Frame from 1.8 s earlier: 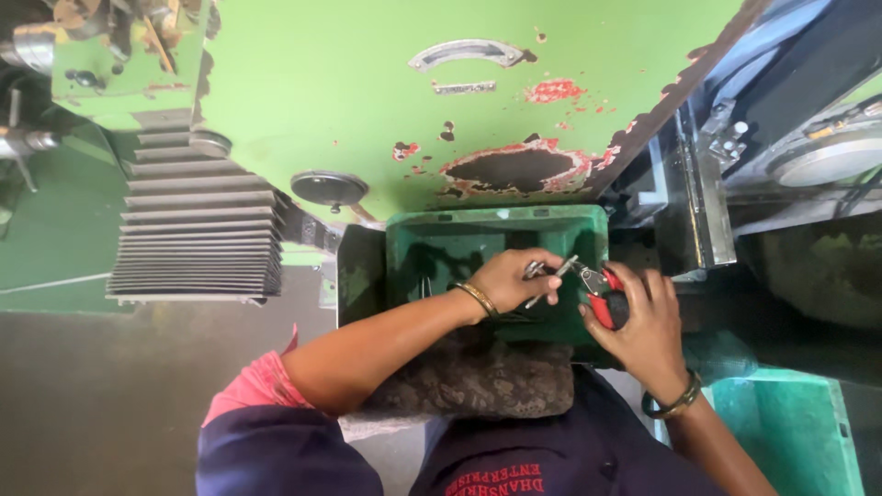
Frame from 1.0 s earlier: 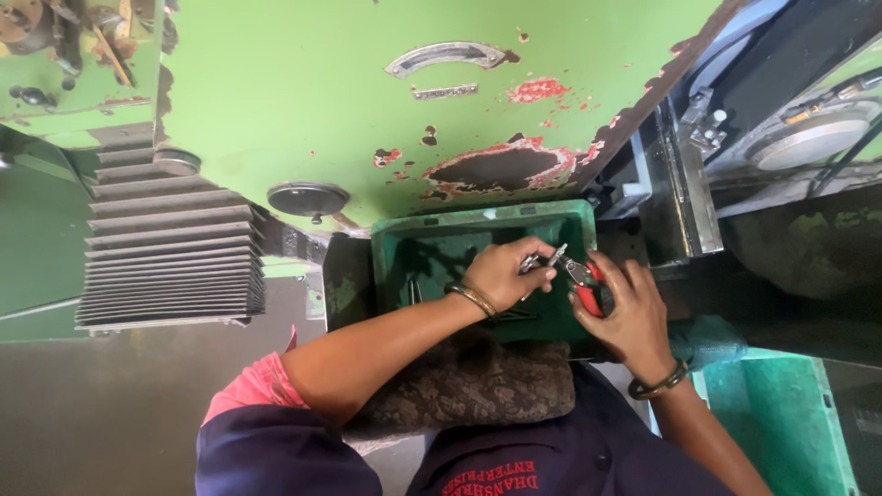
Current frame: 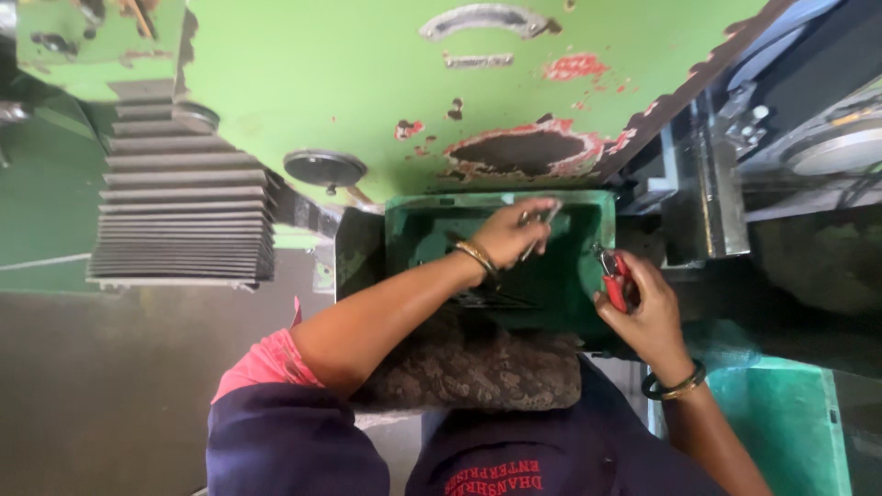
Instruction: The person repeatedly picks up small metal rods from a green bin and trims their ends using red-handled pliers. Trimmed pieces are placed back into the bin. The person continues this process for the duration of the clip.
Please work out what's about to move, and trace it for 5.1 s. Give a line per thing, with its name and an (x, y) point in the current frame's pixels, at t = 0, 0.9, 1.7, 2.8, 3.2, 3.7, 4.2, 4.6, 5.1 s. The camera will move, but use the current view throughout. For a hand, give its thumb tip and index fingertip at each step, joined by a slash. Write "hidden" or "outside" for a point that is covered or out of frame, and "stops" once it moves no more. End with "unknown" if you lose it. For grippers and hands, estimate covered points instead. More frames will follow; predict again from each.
red-handled pliers: (613, 277) (613, 280) (616, 276) (637, 282) (624, 283) (618, 283) (615, 282) (611, 289) (616, 280)
bunch of small metal rods: (537, 226) hidden hidden (564, 265) (571, 274) (566, 262) (566, 263) (570, 259) (541, 237)
left hand: (550, 224)/(561, 202) (500, 290)/(506, 291) (504, 299)/(512, 294) (575, 273)/(570, 268) (586, 283)/(597, 266) (582, 271)/(593, 254) (579, 274)/(589, 251) (575, 274)/(589, 242) (553, 231)/(569, 212)

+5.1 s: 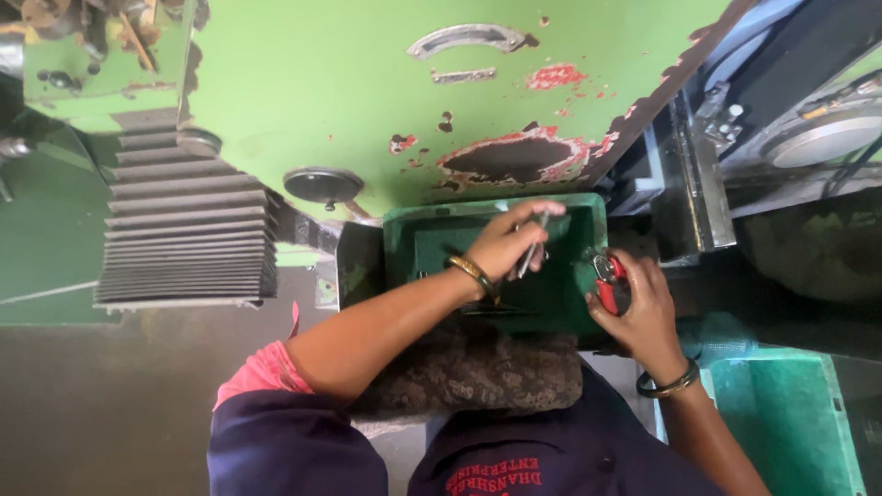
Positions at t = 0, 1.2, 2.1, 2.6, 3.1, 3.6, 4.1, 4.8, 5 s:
red-handled pliers: (608, 280) (590, 286) (596, 284) (596, 275) (596, 275) (604, 273) (595, 273) stops
bunch of small metal rods: (532, 240) hidden (555, 251) (556, 254) (554, 251) (553, 243) (555, 244) (558, 251) (560, 251)
left hand: (544, 233)/(559, 214) (424, 291)/(425, 283) (545, 266)/(554, 250) (550, 278)/(566, 243) (550, 273)/(559, 244) (545, 264)/(558, 237) (549, 263)/(560, 239) (555, 269)/(565, 241) (554, 271)/(566, 241)
right hand: (589, 296)/(612, 252) (572, 301)/(590, 259) (577, 302)/(598, 260) (579, 292)/(602, 250) (584, 295)/(598, 252) (588, 284)/(608, 252) (581, 291)/(604, 248) stops

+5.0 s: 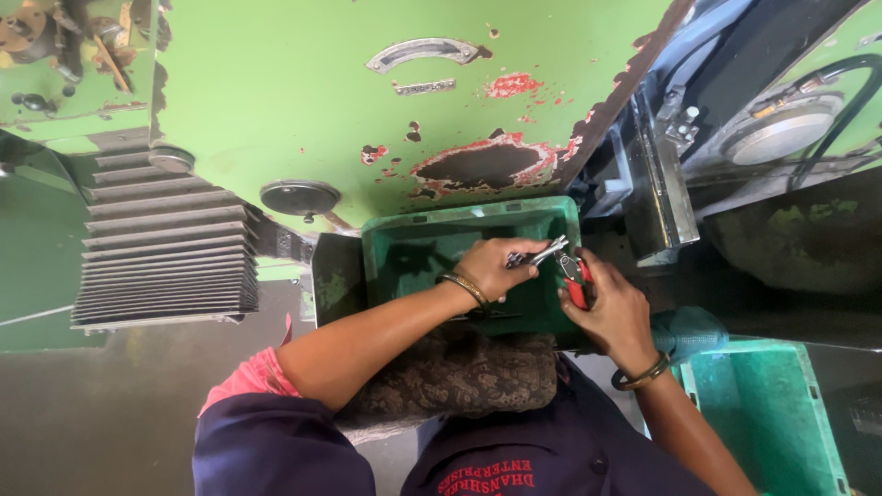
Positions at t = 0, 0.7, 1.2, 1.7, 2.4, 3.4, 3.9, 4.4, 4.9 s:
red-handled pliers: (575, 277) (587, 278) (620, 251) (589, 238) (584, 242) (608, 273) (633, 273) (631, 272) (627, 269)
bunch of small metal rods: (542, 254) (529, 238) (544, 242) (544, 276) (537, 277) (490, 249) (484, 263) (490, 263) (496, 263)
left hand: (537, 273)/(547, 243) (522, 254)/(533, 231) (543, 259)/(554, 238) (564, 288)/(565, 285) (546, 312)/(538, 272) (496, 271)/(495, 246) (471, 276)/(485, 271) (473, 296)/(463, 284) (477, 299)/(469, 286)
right hand: (561, 294)/(580, 250) (567, 295)/(579, 258) (585, 274)/(600, 239) (562, 261)/(568, 233) (552, 270)/(559, 242) (581, 286)/(598, 253) (595, 284)/(619, 252) (592, 283)/(614, 254) (589, 281)/(612, 247)

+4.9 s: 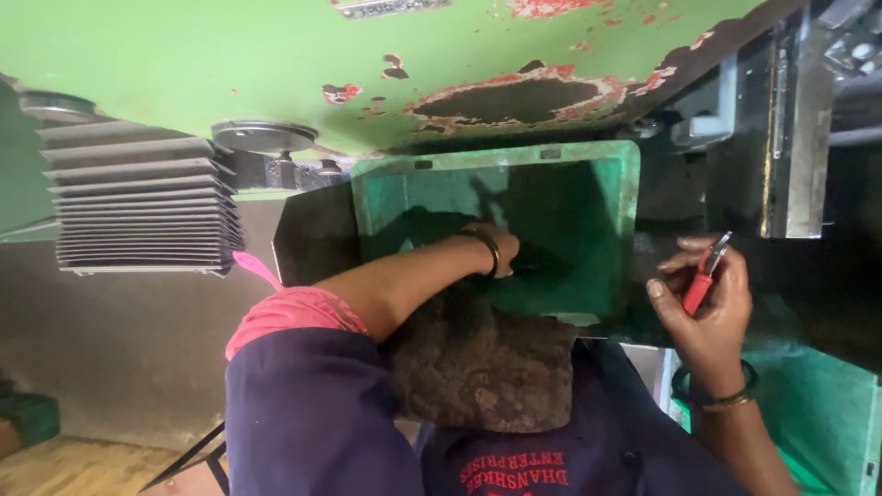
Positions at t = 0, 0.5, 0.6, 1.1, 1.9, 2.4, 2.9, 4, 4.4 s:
red-handled pliers: (704, 276) (703, 270) (692, 268) (651, 269) (647, 271) (650, 274) (657, 275) (672, 288) (647, 294)
bunch of small metal rods: (535, 237) (543, 239) (556, 229) (598, 236) (599, 239) (610, 245) (618, 248) (595, 222) (570, 234)
left hand: (509, 274)/(501, 256) (533, 245)/(534, 239) (559, 240)/(563, 233) (604, 252)/(623, 226) (608, 259)/(618, 229) (614, 261)/(625, 228) (624, 268)/(639, 234) (595, 237)/(614, 196) (590, 229)/(615, 190)
right hand: (652, 283)/(689, 246) (652, 279)/(690, 238) (645, 277)/(680, 238) (624, 282)/(664, 240) (622, 283)/(664, 234) (625, 284)/(652, 239) (635, 284)/(662, 246) (639, 314)/(642, 287) (620, 308)/(636, 268)

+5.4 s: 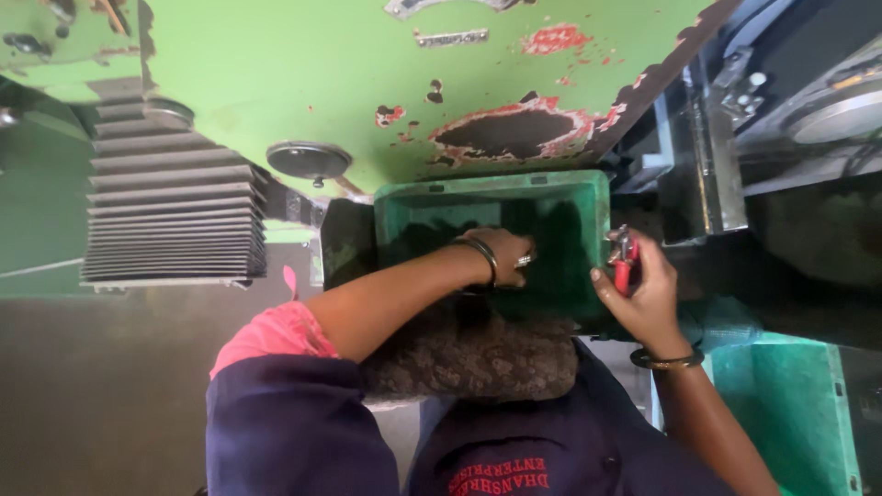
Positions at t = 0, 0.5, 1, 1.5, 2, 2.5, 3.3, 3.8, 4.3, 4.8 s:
red-handled pliers: (624, 259) (622, 263) (622, 255) (631, 254) (638, 254) (592, 271) (589, 274) (596, 275) (599, 269) (592, 271)
bunch of small metal rods: (525, 259) (534, 246) (543, 232) (554, 217) (540, 225) (549, 216) (557, 221) (562, 220) (549, 212) (556, 217)
left hand: (524, 281)/(526, 257) (483, 276)/(488, 274) (498, 282)/(496, 275) (570, 236)/(568, 223) (565, 221)/(565, 234) (575, 220)/(569, 221) (582, 237)/(568, 229) (587, 228)/(576, 217) (573, 215)/(565, 216) (580, 224)/(567, 217)
right hand: (594, 269)/(618, 234) (588, 267)/(610, 233) (588, 261)/(609, 224) (596, 263)/(618, 228) (603, 266)/(624, 232) (581, 283)/(598, 240) (582, 292)/(592, 236) (583, 287)/(594, 245) (589, 285)/(602, 238) (583, 292)/(594, 235)

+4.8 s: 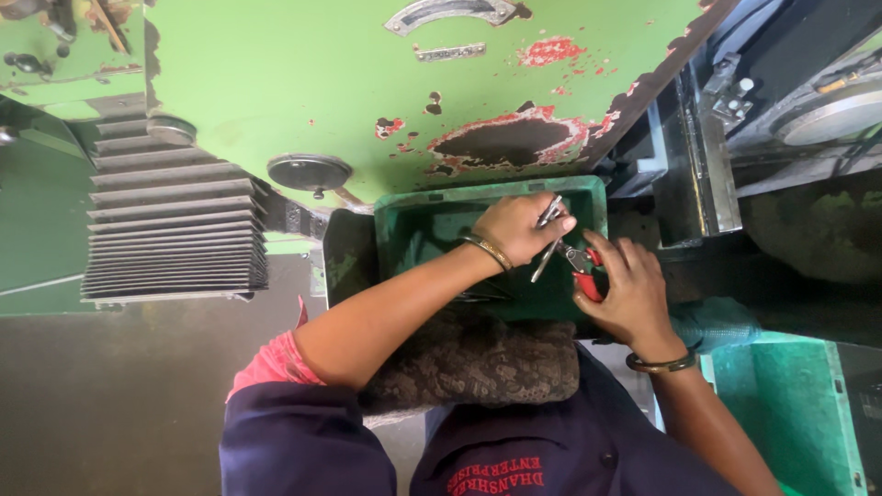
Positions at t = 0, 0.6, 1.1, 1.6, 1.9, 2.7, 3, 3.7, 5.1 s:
red-handled pliers: (586, 270) (586, 271) (588, 273) (619, 262) (615, 267) (606, 269) (606, 269) (621, 274) (610, 251)
left hand: (573, 223)/(561, 217) (579, 227)/(556, 217) (570, 211)/(556, 207) (575, 209)/(570, 213) (589, 216)/(590, 217) (589, 221)/(585, 215) (588, 221)/(583, 217) (588, 215)/(588, 210) (471, 276)/(467, 278)
right hand: (578, 291)/(587, 234) (580, 290)/(588, 231) (581, 286)/(586, 242) (585, 267)/(634, 236) (591, 278)/(625, 239) (590, 276)/(613, 239) (593, 274)/(608, 244) (605, 275)/(608, 256) (584, 256)/(605, 224)

